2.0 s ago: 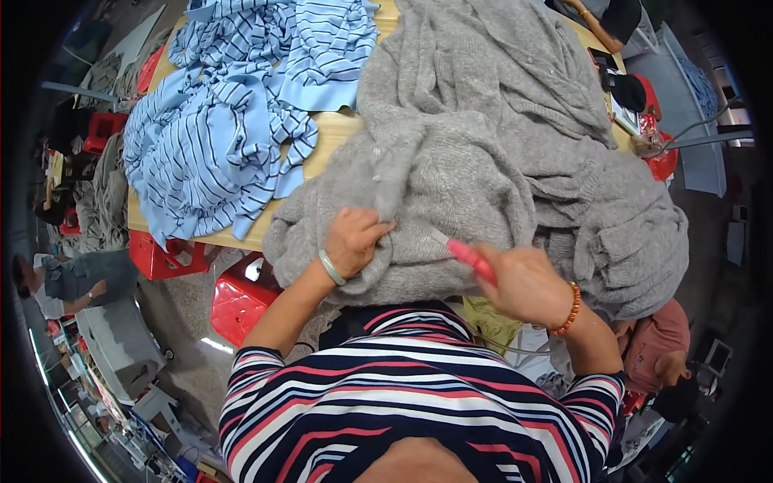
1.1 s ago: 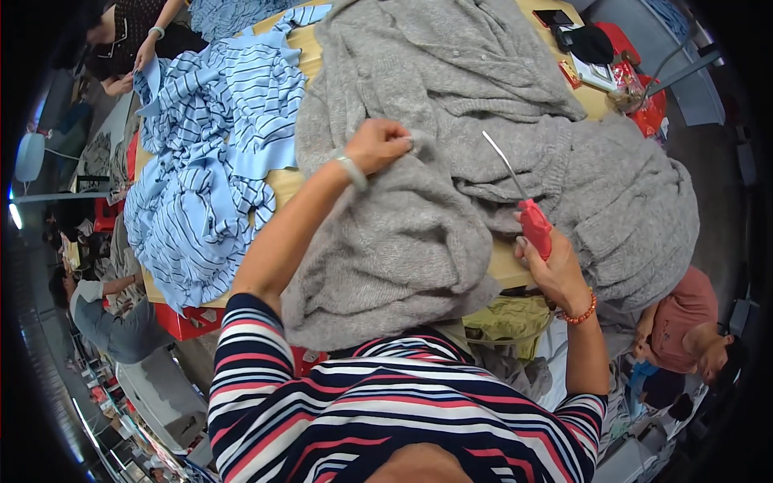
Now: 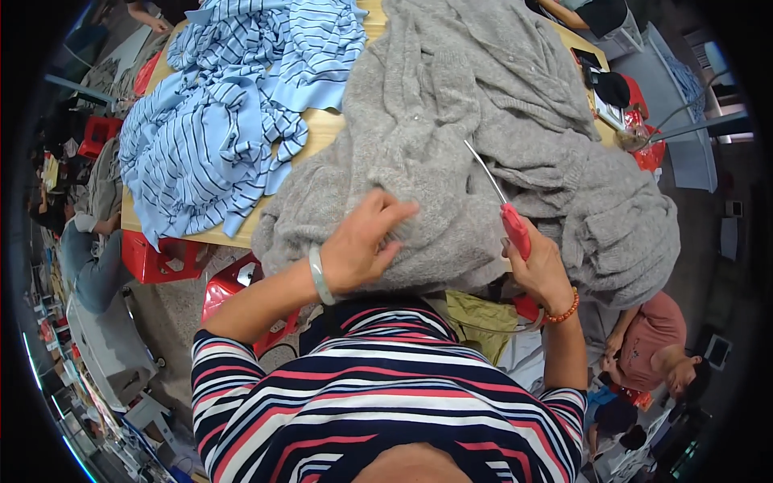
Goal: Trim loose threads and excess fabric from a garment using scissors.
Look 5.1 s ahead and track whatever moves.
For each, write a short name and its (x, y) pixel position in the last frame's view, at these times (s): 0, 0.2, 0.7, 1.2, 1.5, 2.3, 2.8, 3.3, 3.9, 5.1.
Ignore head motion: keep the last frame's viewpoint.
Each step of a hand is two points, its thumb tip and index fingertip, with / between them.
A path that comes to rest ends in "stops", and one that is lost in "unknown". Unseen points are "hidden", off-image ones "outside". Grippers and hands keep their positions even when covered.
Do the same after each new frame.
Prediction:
red-handled scissors: (506, 206) (492, 209) (490, 239) (480, 269) (471, 240) (455, 205) (447, 222) (482, 212) (536, 211) (528, 186)
grey knit cardigan: (411, 181) (409, 182) (408, 191) (414, 192) (414, 192) (411, 183) (407, 189) (410, 189) (452, 174) (469, 155)
left hand: (398, 245)/(415, 222) (390, 222)/(419, 203) (435, 249)/(441, 219) (439, 267)/(450, 232) (430, 272)/(444, 238) (393, 145)/(399, 151) (385, 148)/(393, 153) (398, 216)/(403, 192) (462, 240)/(456, 227) (437, 210)/(451, 167)
right hand: (511, 245)/(509, 215) (503, 244)/(502, 218) (503, 274)/(499, 245) (505, 297)/(496, 276) (494, 275)/(486, 249) (479, 233)/(478, 214) (475, 252)/(475, 239) (497, 246)/(497, 224) (535, 239)/(539, 218) (527, 218)/(533, 190)

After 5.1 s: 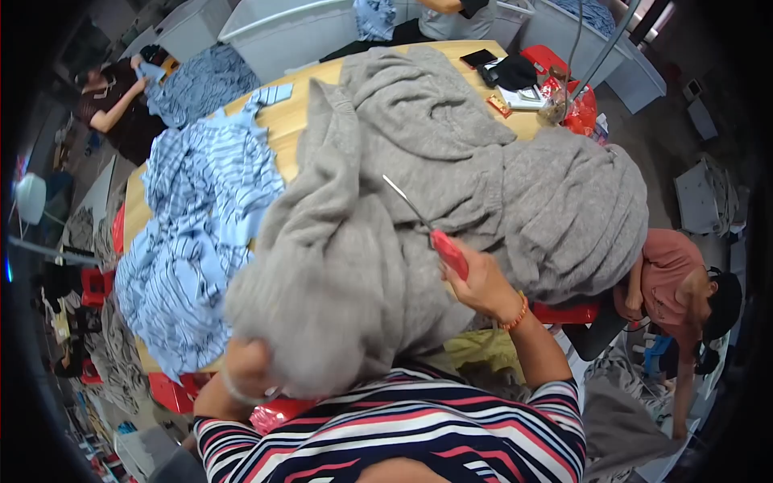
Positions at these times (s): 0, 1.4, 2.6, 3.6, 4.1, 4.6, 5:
red-handled scissors: (436, 235) (460, 333) (465, 319) (461, 293) (415, 290) (445, 265) (392, 268)
grey knit cardigan: (326, 266) (337, 258) (346, 246) (329, 285) (319, 277) (288, 270) (291, 291)
left hand: (272, 346)/(317, 282) (403, 285)/(404, 263) (410, 260)/(407, 264) (271, 352)/(286, 346) (309, 261)/(301, 232) (258, 363)/(269, 334) (315, 345)/(284, 306)
right hand: (448, 265)/(443, 235) (476, 361)/(476, 340) (480, 348)/(483, 334) (469, 326)/(468, 298) (435, 317)/(427, 292) (459, 293)/(450, 267) (414, 297)/(404, 270)

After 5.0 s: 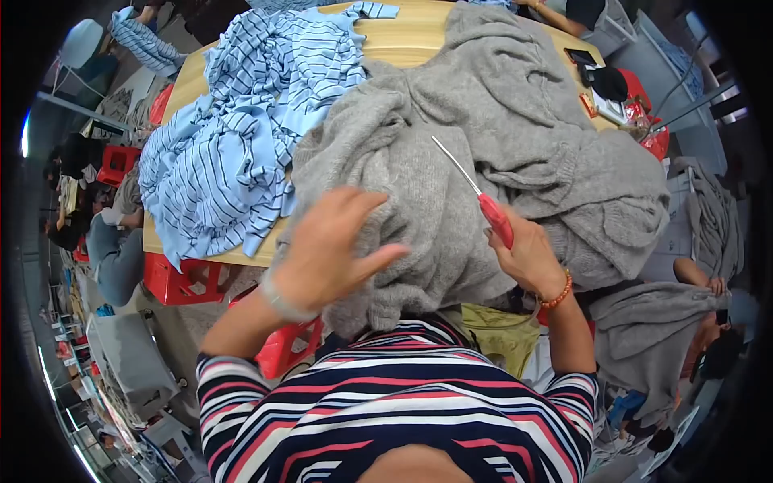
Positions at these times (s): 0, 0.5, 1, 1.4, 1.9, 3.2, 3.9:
red-handled scissors: (483, 199) (514, 221) (469, 273) (462, 270) (478, 248) (436, 261) (553, 242)
grey knit cardigan: (386, 181) (387, 194) (386, 205) (384, 200) (399, 194) (396, 202) (408, 243)
left hand: (391, 248)/(371, 194) (346, 194)/(355, 178) (383, 213)/(387, 200) (351, 260)/(351, 238) (406, 179)/(398, 165) (367, 176)/(381, 173) (527, 189)/(539, 154)
right hand: (495, 235)/(494, 206) (520, 254)/(518, 227) (494, 308)/(482, 278) (490, 300)/(475, 266) (498, 278)/(493, 248) (479, 283)/(475, 269) (548, 274)/(555, 255)

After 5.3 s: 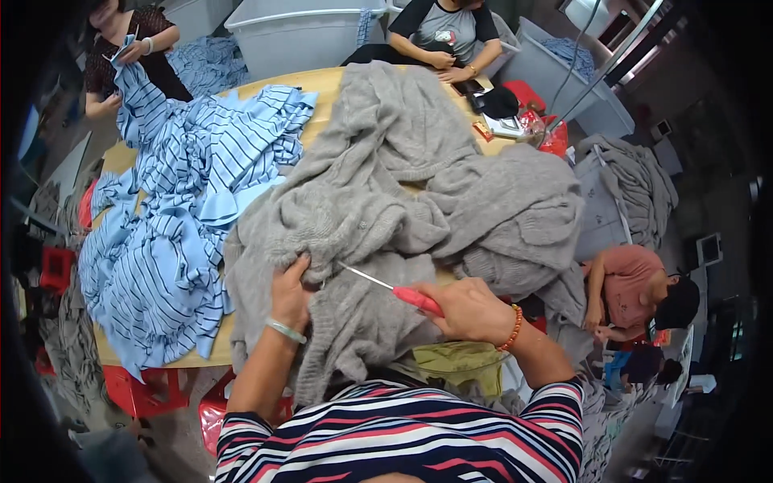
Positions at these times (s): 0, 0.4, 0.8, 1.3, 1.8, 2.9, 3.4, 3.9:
red-handled scissors: (399, 292) (410, 278) (437, 268) (452, 282) (403, 284) (382, 286) (422, 266) (429, 320)
grey knit cardigan: (356, 211) (344, 199) (343, 194) (343, 217) (335, 218) (346, 263) (356, 239) (344, 247)
left hand: (303, 252)/(300, 232) (315, 213)/(328, 205) (358, 213)/(355, 211) (360, 291)/(372, 271) (363, 292)/(367, 269) (352, 192)/(348, 181) (336, 146)/(341, 146) (341, 276)/(352, 271)
right hand: (426, 323)/(408, 295) (429, 299)/(417, 277) (452, 291)/(442, 266) (475, 296)/(461, 277) (440, 296)/(425, 281) (414, 304)/(399, 281) (442, 288)/(431, 261) (461, 330)/(441, 310)

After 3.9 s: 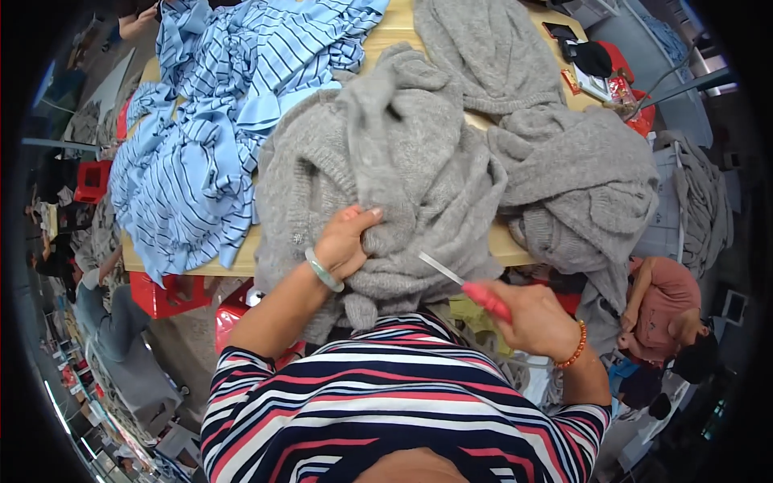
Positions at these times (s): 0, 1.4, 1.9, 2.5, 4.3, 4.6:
red-handled scissors: (469, 287) (455, 261) (405, 164) (446, 165) hidden hidden
grey knit cardigan: (393, 181) (393, 174) (375, 179) (385, 195) (591, 169) (583, 167)
stack of grey knit cardigans: (374, 223) (374, 223) (365, 199) (376, 208) (594, 178) (587, 176)
left hand: (382, 213)/(396, 209) (384, 217)/(384, 166) (270, 251)/(283, 235) unknown
right hand: (499, 309)/(484, 280) (489, 280)/(477, 264) (415, 205)/(420, 168) (451, 208)/(441, 165) (597, 239)/(599, 225) (639, 224)/(639, 208)

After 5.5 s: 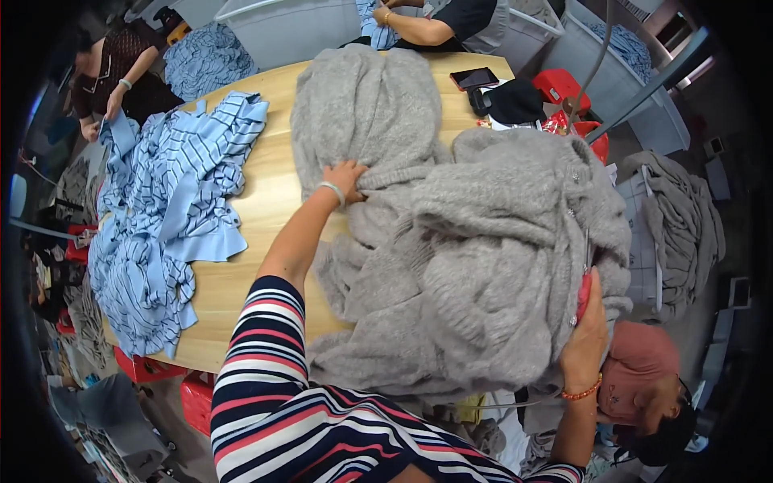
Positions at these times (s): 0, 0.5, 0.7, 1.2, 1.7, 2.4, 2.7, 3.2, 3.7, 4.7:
red-handled scissors: (586, 278) (577, 305) (568, 326) (468, 353) (366, 341) (307, 338) (313, 355) (326, 380) (290, 375) (310, 352)
grey knit cardigan: (513, 242) (526, 236) (526, 241) (542, 255) stops
stack of grey knit cardigans: (513, 254) (523, 250) (523, 256) (528, 271) stops
grey knit cardigan: (366, 121) (301, 147) (303, 152) (271, 163) (258, 253) (259, 244) (288, 234) (269, 258) (259, 253) (229, 264)
left hand: (364, 204)/(366, 168) (290, 224)/(278, 187) (318, 221)/(320, 181) (206, 194)/(204, 175) (224, 304)/(229, 292) (211, 279)/(206, 256) (223, 251)/(228, 230) (254, 314)/(255, 287) (264, 279)/(267, 271) (271, 294)/(262, 277)
right hand: (575, 314)/(598, 271) (561, 342)/(589, 305) (553, 359)/(581, 323) (462, 391)/(485, 358) (377, 374)/(382, 346) (324, 365)/(328, 343) (328, 381)/(339, 358) (337, 407)/(339, 386) (303, 401)/(299, 375) (318, 378)/(317, 354)

